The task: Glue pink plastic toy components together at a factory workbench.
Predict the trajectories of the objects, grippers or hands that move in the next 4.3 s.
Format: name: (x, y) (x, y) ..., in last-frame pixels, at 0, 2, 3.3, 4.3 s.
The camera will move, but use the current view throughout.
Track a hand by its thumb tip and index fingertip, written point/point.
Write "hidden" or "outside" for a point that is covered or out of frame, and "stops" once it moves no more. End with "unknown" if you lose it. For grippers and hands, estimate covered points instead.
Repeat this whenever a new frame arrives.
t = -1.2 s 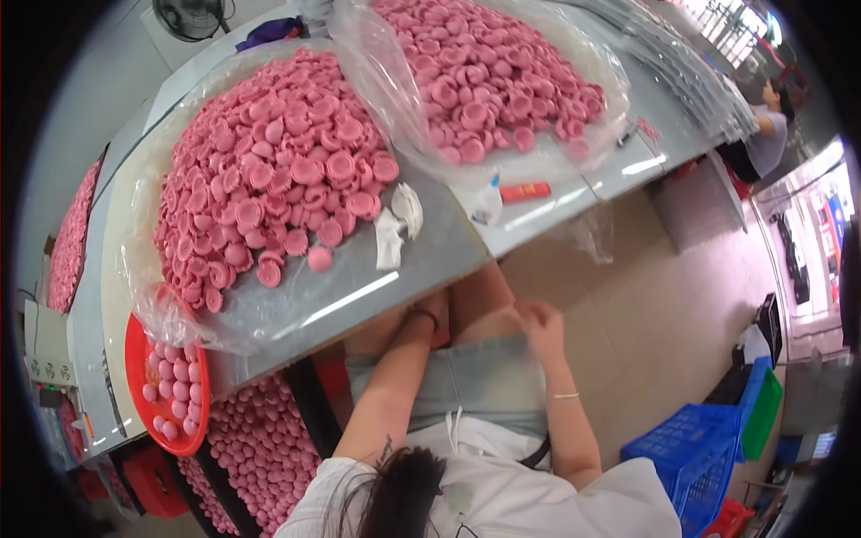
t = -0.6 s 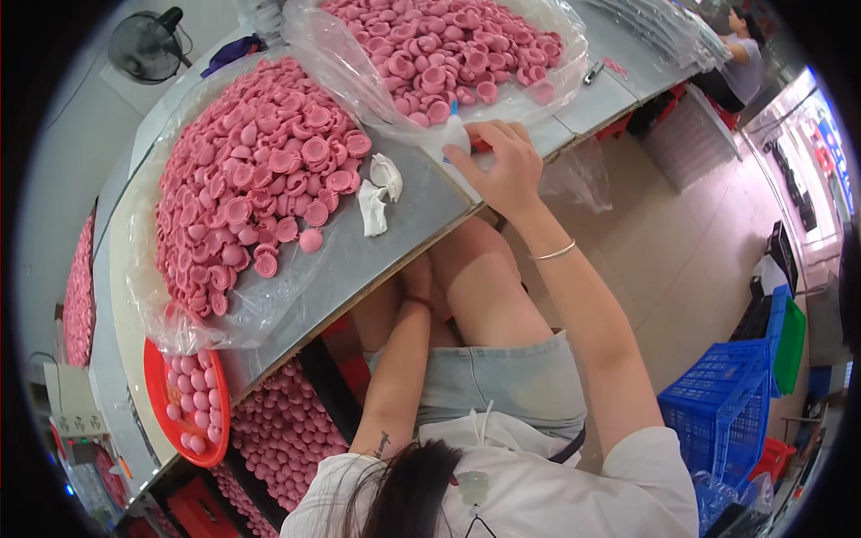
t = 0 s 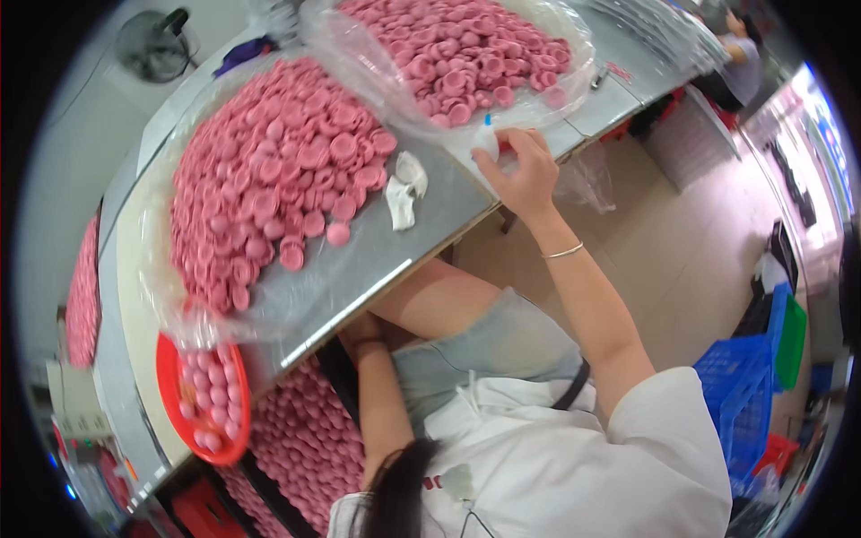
glue bottle with blue nozzle: (486, 143) (545, 163) (453, 208) (465, 210)
left hand: (362, 288)/(348, 277) (217, 442)/(258, 422) (402, 255)/(387, 240) (384, 246)/(363, 217)
right hand: (482, 153)/(498, 140) (524, 143)/(521, 129) (417, 176)/(410, 185) (422, 203)/(405, 185)

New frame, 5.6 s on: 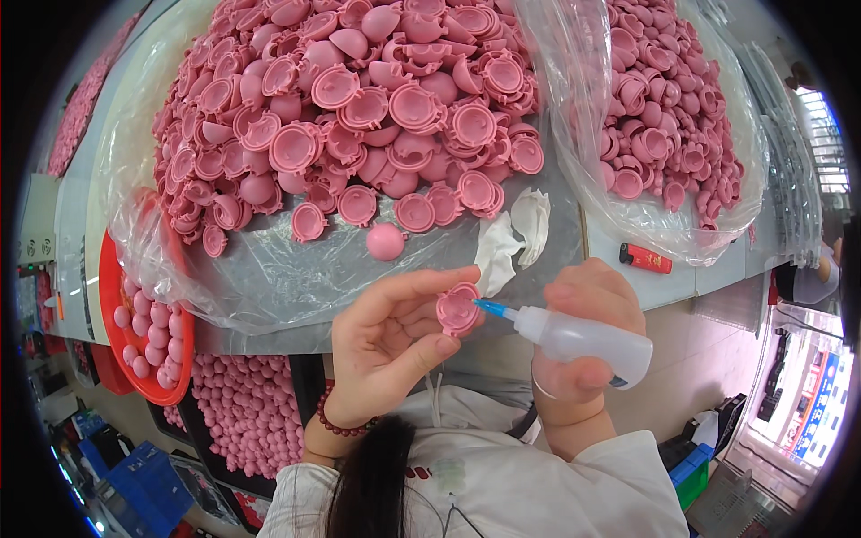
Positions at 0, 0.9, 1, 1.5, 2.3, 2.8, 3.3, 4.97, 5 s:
glue bottle with blue nozzle: (581, 344) (728, 270) (734, 267) (730, 260) (730, 260) (730, 260) (730, 260) (695, 294) (664, 291)
pink rimmed half-shell: (459, 309) (428, 303) (419, 303) (424, 303) (436, 309) (460, 307) (465, 312) (393, 309) (392, 308)
pink domed half-shell: hidden hidden hidden hidden (574, 272) (552, 316) (479, 316) (394, 306) (394, 305)
left hand: (453, 342)/(448, 273) (424, 334)/(406, 258) (419, 336)/(399, 250) (419, 333)/(404, 264) (434, 341)/(418, 264) (453, 340)/(439, 271) (464, 342)/(457, 285) (358, 342)/(413, 271) (356, 344)/(412, 271)
right hand: (566, 375)/(547, 291) (724, 275)/(739, 268) (730, 268)/(747, 270) (730, 254)/(754, 256) (574, 289)/(598, 249) (542, 334)/(554, 281) (484, 348)/(483, 288) (724, 311)/(703, 263) (691, 309)/(669, 255)

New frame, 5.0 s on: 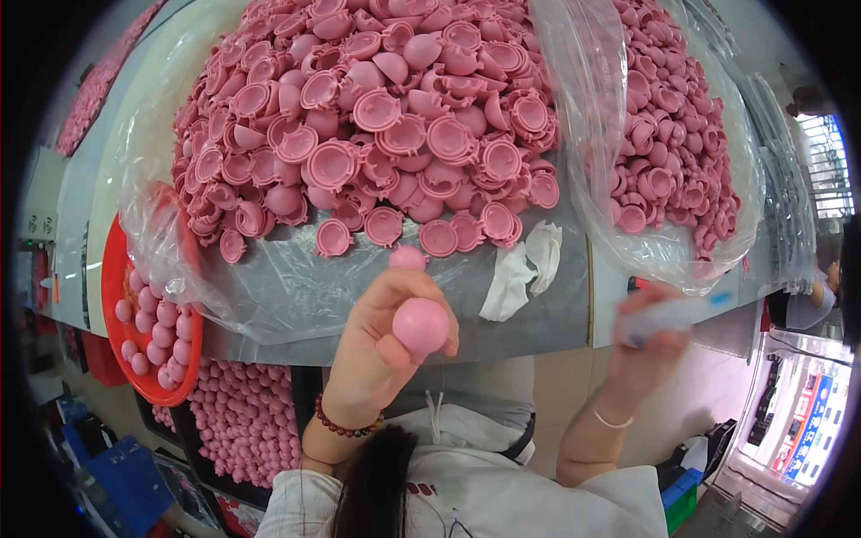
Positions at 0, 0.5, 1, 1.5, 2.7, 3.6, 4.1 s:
glue bottle with blue nozzle: (662, 319) (593, 313) (610, 314) (617, 315) (579, 391) (585, 382) (578, 395)
pink rimmed half-shell: (420, 327) (457, 356) (157, 302) hidden hidden hidden hidden
pink domed half-shell: (421, 324) (459, 356) (157, 300) hidden hidden hidden hidden
left hand: (387, 359)/(436, 293) (466, 402)/(457, 322) (161, 310)/(147, 288) (336, 271)/(334, 246) (460, 365)/(459, 297) (460, 371)/(462, 309) (458, 366)/(449, 306)
right hand: (686, 335)/(667, 286) (601, 327)/(575, 299) (627, 321)/(588, 297) (641, 327)/(606, 285) (553, 458)/(548, 347) (559, 435)/(555, 329) (563, 439)/(552, 351)

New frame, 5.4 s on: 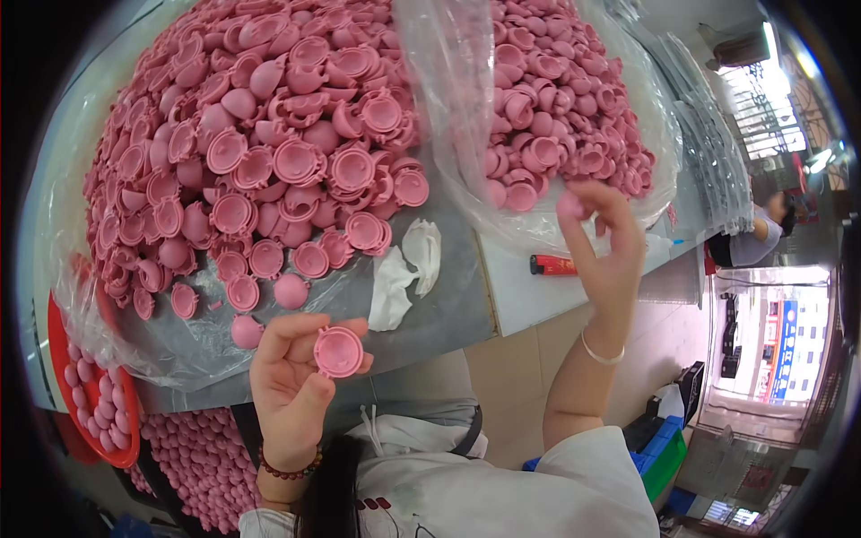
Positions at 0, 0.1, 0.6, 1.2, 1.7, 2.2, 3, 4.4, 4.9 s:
glue bottle with blue nozzle: (655, 246) (655, 246) (655, 246) (655, 246) (655, 246) (655, 246) (531, 305) (438, 358) (470, 285)
pink rimmed half-shell: (338, 351) (343, 348) (339, 348) (367, 356) (364, 362) (371, 387) (340, 401) (351, 361) (303, 385)
pink domed half-shell: (572, 207) (509, 289) (458, 282) (387, 355) (372, 364) (375, 387) (341, 399) (352, 361) (303, 384)
crumpled white tissue: (390, 289) (390, 289) (390, 289) (390, 289) (390, 289) (390, 289) (390, 289) (364, 367) (394, 306)
left hand: (326, 375)/(318, 309) (331, 375)/(322, 308) (322, 374)/(324, 307) (373, 388)/(355, 331) (391, 403)/(363, 333) (393, 426)/(377, 362) (364, 449)/(339, 364) (372, 375)/(349, 340) (324, 401)/(273, 367)
right hand: (556, 223)/(570, 194) (516, 291)/(524, 266) (471, 286)/(468, 260) (400, 377)/(392, 331) (394, 377)/(387, 363) (671, 262)/(680, 264) (533, 330)/(516, 273) (440, 389)/(406, 342) (468, 287)/(438, 275)

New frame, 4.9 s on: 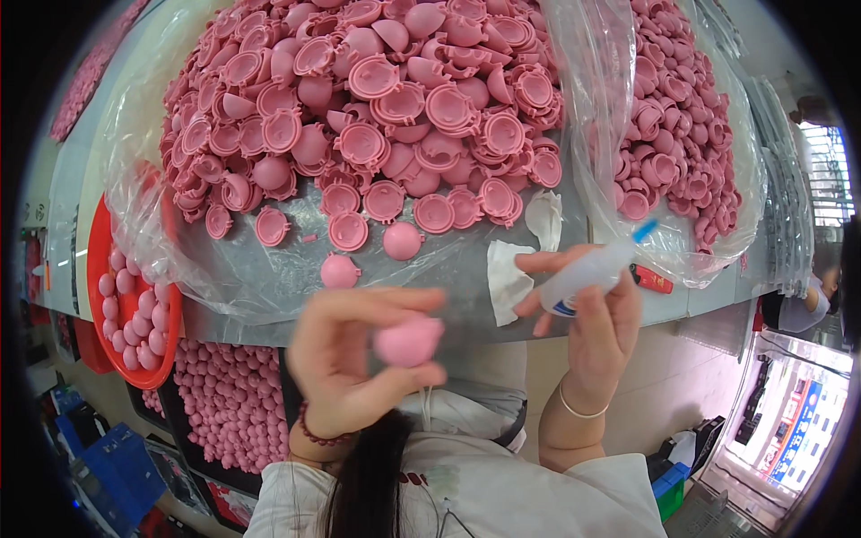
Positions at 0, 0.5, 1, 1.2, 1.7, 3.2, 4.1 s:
glue bottle with blue nozzle: (587, 277) (605, 280) (608, 310) (619, 323) (595, 367) (603, 363) (724, 285)
pink rimmed half-shell: (408, 342) (132, 294) hidden hidden hidden hidden hidden
pink domed half-shell: (408, 340) (132, 292) hidden hidden hidden hidden hidden
pink rimmed half-shell: (339, 272) (339, 272) (362, 314) (470, 313) (484, 309) hidden (465, 317)
left hand: (423, 363)/(380, 316) (159, 274)/(135, 264) (381, 314)/(346, 266) (449, 343)/(462, 300) (484, 347)/(467, 268) unknown
right hand: (596, 278)/(561, 259) (611, 289)/(583, 254) (632, 327)/(598, 259) (621, 356)/(615, 272) (577, 439)/(568, 326) (613, 414)/(571, 320) (728, 289)/(748, 298)

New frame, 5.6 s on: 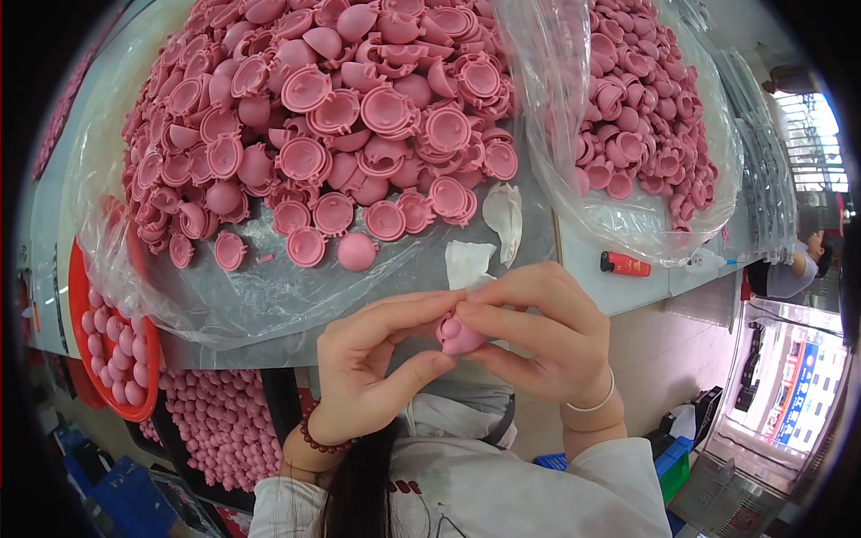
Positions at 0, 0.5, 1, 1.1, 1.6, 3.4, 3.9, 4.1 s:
glue bottle with blue nozzle: (704, 261) (704, 261) (712, 264) (720, 281) (566, 274) (521, 310) (584, 373) (557, 400)
pink rimmed half-shell: (449, 331) (438, 353) (415, 367) (406, 368) (429, 398) hidden hidden hidden
pink domed half-shell: (463, 335) (442, 353) (417, 367) (409, 368) (429, 397) hidden hidden hidden
pink rimmed half-shell: (229, 250) (229, 250) (229, 250) (229, 250) (229, 250) (416, 347) (415, 328) (420, 330)
left hand: (447, 363)/(447, 301) (455, 392)/(445, 326) (421, 429)/(413, 335) (406, 420)/(398, 330) (445, 454)/(432, 375) (427, 376)/(430, 314) (407, 371)/(407, 277) (412, 371)/(406, 284)
right hand: (473, 347)/(470, 320) (702, 302)/(721, 289) (711, 253)/(715, 254) (721, 266)/(721, 260) (572, 288)/(546, 248) (551, 329)/(480, 291) (606, 452)/(569, 324) (534, 484)/(528, 348)

